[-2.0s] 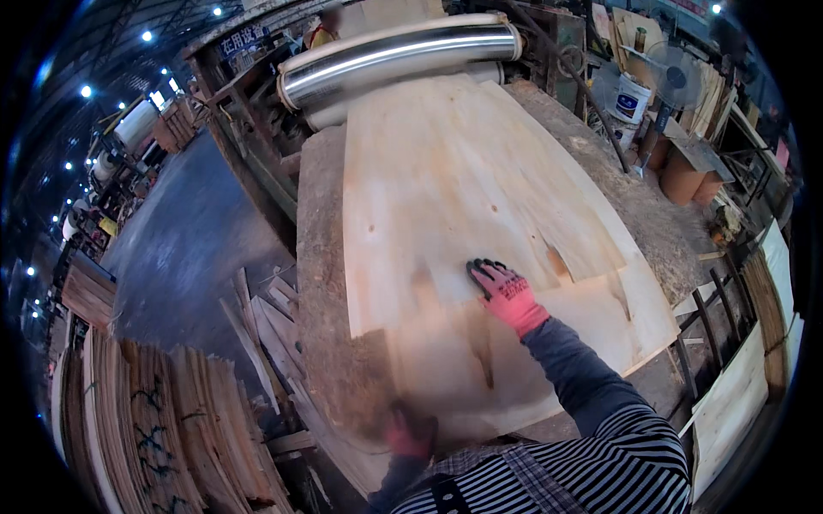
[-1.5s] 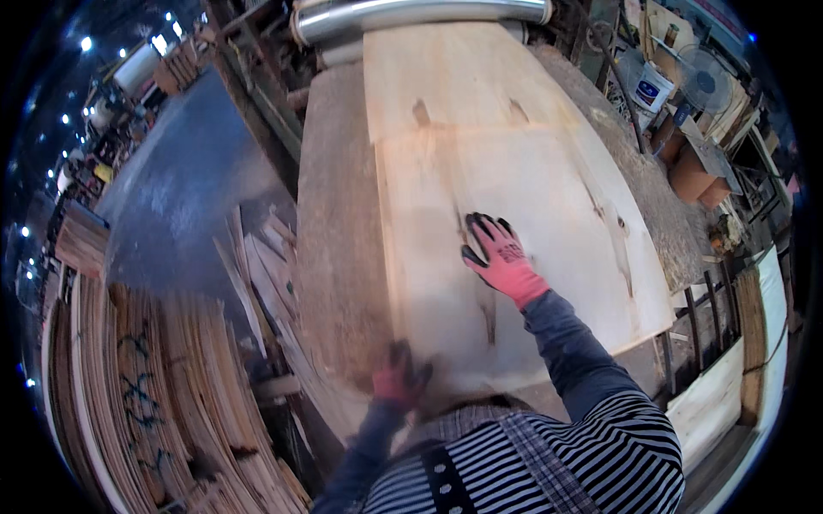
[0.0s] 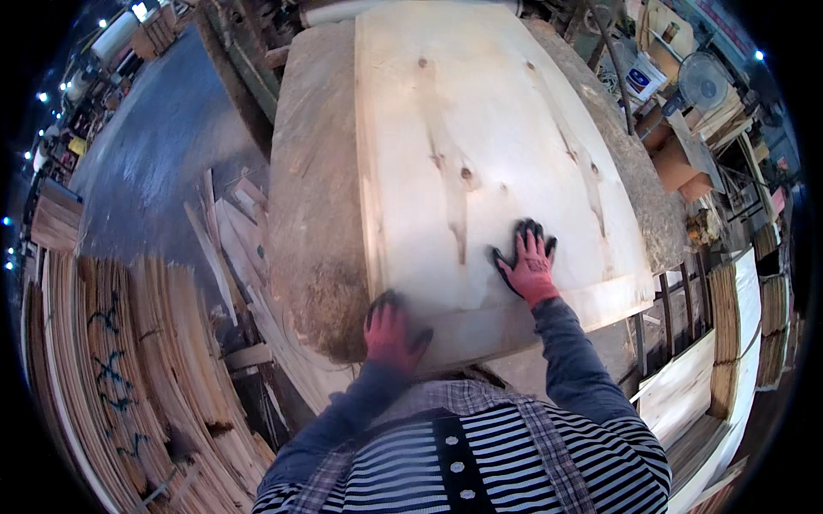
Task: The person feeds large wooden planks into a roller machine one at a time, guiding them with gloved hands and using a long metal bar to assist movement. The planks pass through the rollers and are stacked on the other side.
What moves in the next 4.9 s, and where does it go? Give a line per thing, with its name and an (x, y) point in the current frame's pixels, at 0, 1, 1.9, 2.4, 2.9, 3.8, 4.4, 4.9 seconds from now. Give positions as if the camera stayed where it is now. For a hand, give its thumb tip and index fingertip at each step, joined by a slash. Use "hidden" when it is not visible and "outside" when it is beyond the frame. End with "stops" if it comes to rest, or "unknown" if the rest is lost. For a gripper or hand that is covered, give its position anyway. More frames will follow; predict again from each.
pale knotted veneer sheet: (482, 148) (459, 33) hidden hidden hidden hidden hidden hidden
thin stack of pale veneer sheets: (495, 332) (501, 177) (495, 179) (495, 175) (502, 173) (512, 167) stops
left hand: (427, 336)/(397, 299) (427, 339)/(388, 303) (389, 319)/(363, 301) (393, 321)/(368, 307) (387, 326)/(365, 314) (375, 325)/(354, 315) (367, 326)/(343, 317) (367, 325)/(343, 315)
right hand: (500, 262)/(521, 232) (474, 223)/(488, 184) (495, 350)/(518, 318) (502, 340)/(520, 310) (516, 331)/(528, 299) (570, 270)/(589, 251) stops

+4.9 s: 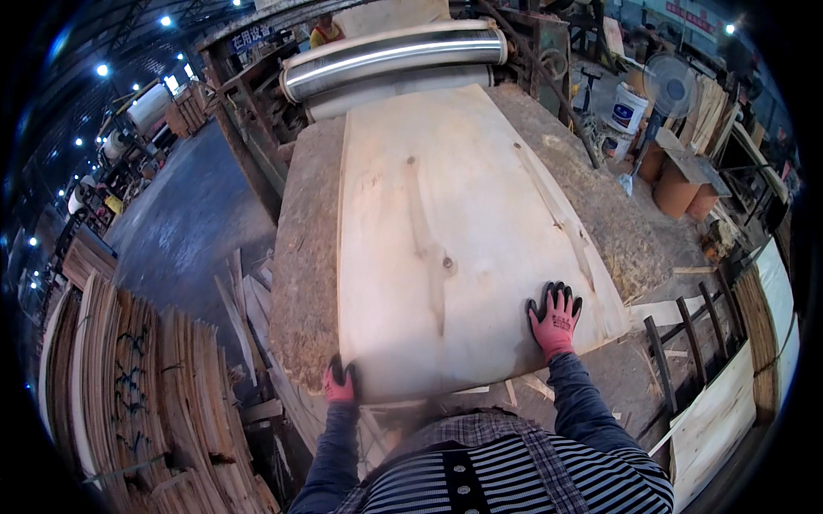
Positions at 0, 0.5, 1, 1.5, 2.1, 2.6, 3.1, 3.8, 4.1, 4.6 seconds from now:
thin stack of pale veneer sheets: (455, 226) (454, 227) (454, 227) (455, 226) (454, 227) (455, 226) (453, 227) (438, 220) (436, 215) (412, 220)
left hand: (350, 373)/(331, 363) (349, 370)/(334, 362) (349, 369)/(333, 359) (347, 368)/(333, 360) (347, 368)/(335, 358) (347, 369)/(333, 359) (346, 371)/(329, 365) (436, 329)/(406, 311) (604, 271)/(587, 245) (603, 227)/(585, 211)
right hand: (533, 310)/(552, 292) (533, 309)/(552, 290) (533, 310)/(552, 292) (533, 309)/(552, 291) (532, 309)/(551, 291) (534, 309)/(553, 291) (530, 312)/(549, 293) (619, 329)/(630, 299) (676, 308)/(683, 283) (691, 254)/(691, 239)

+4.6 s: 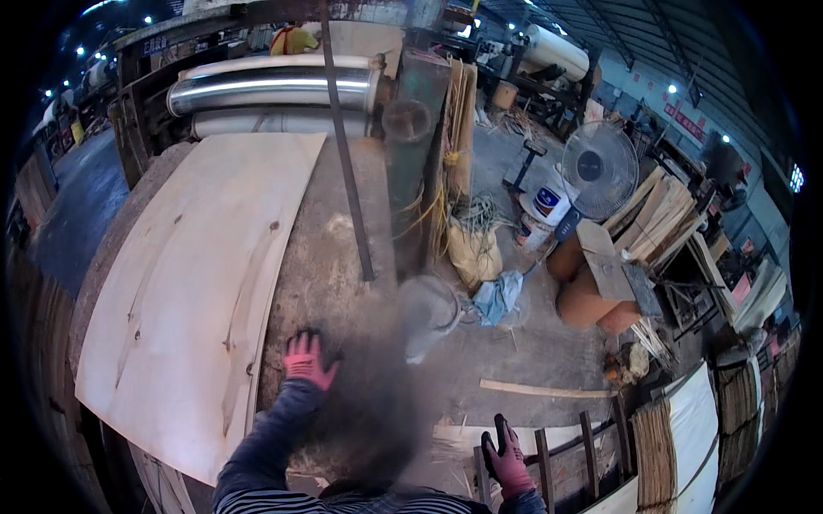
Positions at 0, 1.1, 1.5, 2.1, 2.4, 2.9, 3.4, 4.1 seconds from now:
long dark metal bar: (342, 141) (349, 119) (359, 136) (322, 144) (325, 108) (331, 80) (306, 102) (304, 103)
left hand: (334, 362)/(311, 333) (385, 269)/(369, 265) (434, 354)/(413, 358) (390, 387)/(383, 389) (377, 344)/(371, 351) (366, 273)/(356, 278) (345, 266)/(327, 257) (348, 286)/(332, 276)
right hand: (485, 443)/(501, 420) (429, 275)/(424, 265) (370, 111)/(346, 121) (310, 124)/(307, 133) (317, 109)/(316, 117) (328, 72)/(326, 80) (313, 84)/(313, 91) (313, 86)/(315, 87)

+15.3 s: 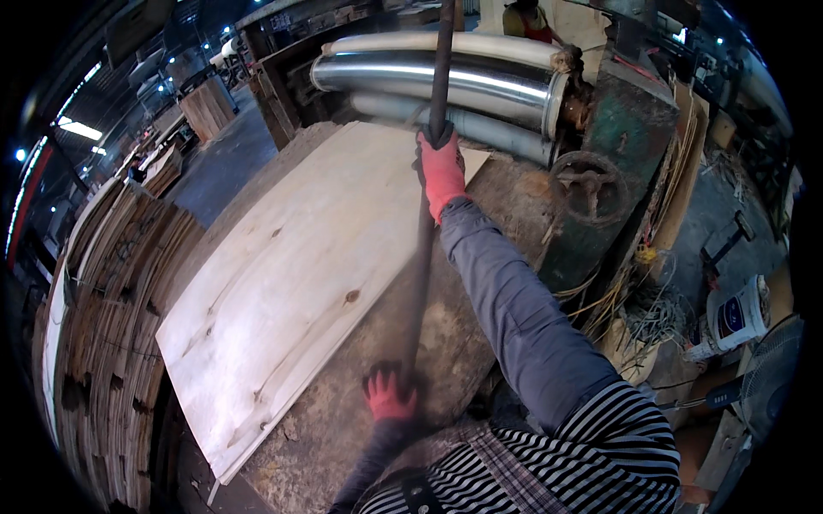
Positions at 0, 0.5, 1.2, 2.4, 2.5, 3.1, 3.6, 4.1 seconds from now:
long dark metal bar: (436, 136) (435, 136) (427, 135) (390, 149) (389, 154) (380, 193) (387, 211) (367, 248)
left hand: (414, 392)/(391, 371) (413, 394)/(390, 372) (406, 406)/(401, 392) (370, 423)/(369, 417) (371, 428)/(371, 423) (379, 462)/(383, 457) (397, 470)/(402, 465) (368, 505)/(354, 492)
right hand: (422, 133)/(429, 137) (421, 135)/(429, 139) (412, 130)/(418, 130) (368, 127)/(373, 129) (366, 141)/(371, 144) (345, 211)/(354, 212) (355, 227)/(369, 226) (324, 317)/(330, 309)

